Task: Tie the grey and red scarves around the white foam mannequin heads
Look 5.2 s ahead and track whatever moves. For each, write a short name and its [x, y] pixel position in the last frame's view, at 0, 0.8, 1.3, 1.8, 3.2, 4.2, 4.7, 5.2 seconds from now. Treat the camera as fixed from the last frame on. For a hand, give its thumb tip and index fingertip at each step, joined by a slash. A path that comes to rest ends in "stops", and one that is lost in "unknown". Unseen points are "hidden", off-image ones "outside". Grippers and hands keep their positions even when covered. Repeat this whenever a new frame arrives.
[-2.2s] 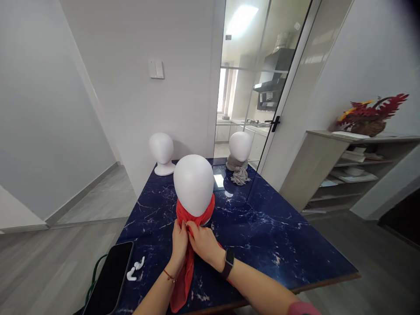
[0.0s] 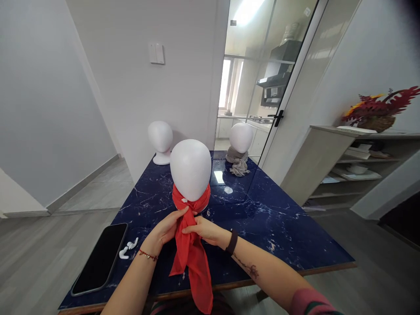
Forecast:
coral red scarf: [190, 224] [188, 223] [190, 225] [187, 220] [195, 217] [195, 214] [194, 213] [194, 210]
left hand: [190, 209]/[196, 214] [184, 219]/[191, 211] unknown
right hand: [181, 233]/[181, 231] [204, 229]/[198, 228] [193, 234]/[197, 241] [188, 238]/[180, 238] [198, 212]/[191, 210] [199, 205]/[197, 215] [198, 201]/[197, 206] [189, 214]/[200, 217]

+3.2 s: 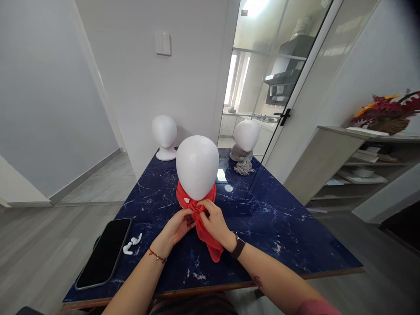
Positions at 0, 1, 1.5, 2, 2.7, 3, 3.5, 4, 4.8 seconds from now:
coral red scarf: [199, 215] [200, 212] [199, 211] [198, 208] [196, 205] [195, 204] [193, 209] [197, 217] [194, 219]
right hand: [203, 210]/[196, 207] [204, 202]/[201, 212] [203, 199]/[202, 204] [193, 212]/[204, 215] [208, 208]/[211, 214] [209, 208]/[212, 213] [191, 227]/[200, 230] [204, 211]/[209, 185] [201, 208]/[207, 185]

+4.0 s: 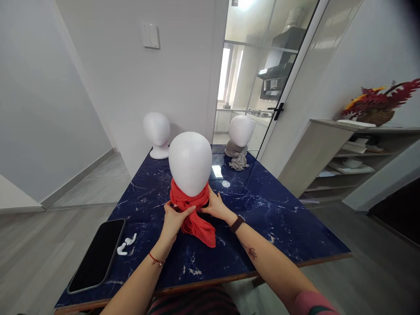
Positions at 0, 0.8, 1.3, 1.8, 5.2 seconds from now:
coral red scarf: [193, 214] [190, 216] [188, 212] [255, 164] [255, 164]
white foam mannequin head: [190, 164] [190, 164] [190, 164] [187, 163] [263, 144]
right hand: [199, 208]/[203, 182] [196, 205]/[201, 182] [210, 189]/[212, 184] [207, 191]/[203, 187] [226, 209]/[223, 212]

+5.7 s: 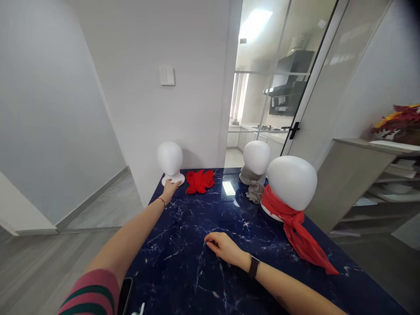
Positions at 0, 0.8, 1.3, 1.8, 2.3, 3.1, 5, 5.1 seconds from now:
white foam mannequin head: [171, 161] [171, 160] [172, 160] [183, 168] [189, 181] [203, 204] [210, 218] [210, 218]
bright red sheer scarf: [199, 181] [206, 191] [226, 223] [224, 213] [238, 223] [325, 246] [345, 303] [346, 291]
left hand: [182, 180]/[175, 177] [173, 170]/[170, 171] [173, 169]/[169, 168] [181, 180]/[179, 178] [187, 201]/[184, 198] [204, 234]/[194, 225] [260, 244]/[263, 242] [254, 233]/[258, 226]
right hand: [209, 241]/[205, 242] [206, 203]/[204, 197] [238, 244]/[228, 234] [228, 222]/[221, 208] [251, 209]/[245, 204] [344, 204]/[335, 198] [347, 161]/[331, 175] [357, 155]/[341, 170]

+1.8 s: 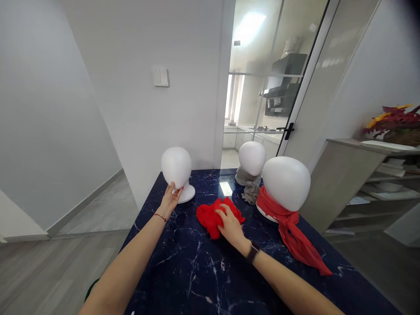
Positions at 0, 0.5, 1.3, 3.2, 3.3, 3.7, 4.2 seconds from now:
white foam mannequin head: [177, 171] [182, 184] [195, 207] [198, 224] stops
bright red sheer scarf: [217, 216] [231, 226] [314, 250] outside [331, 303] hidden [402, 271]
left hand: [174, 182]/[172, 181] [179, 205]/[176, 201] [195, 239]/[186, 229] [247, 251]/[250, 247] [240, 239]/[245, 231] outside/[328, 284] outside
right hand: [222, 225]/[215, 210] [245, 211]/[239, 206] [332, 206]/[323, 199] [332, 163]/[317, 177] [342, 157]/[326, 172] [332, 152]/[312, 161] outside

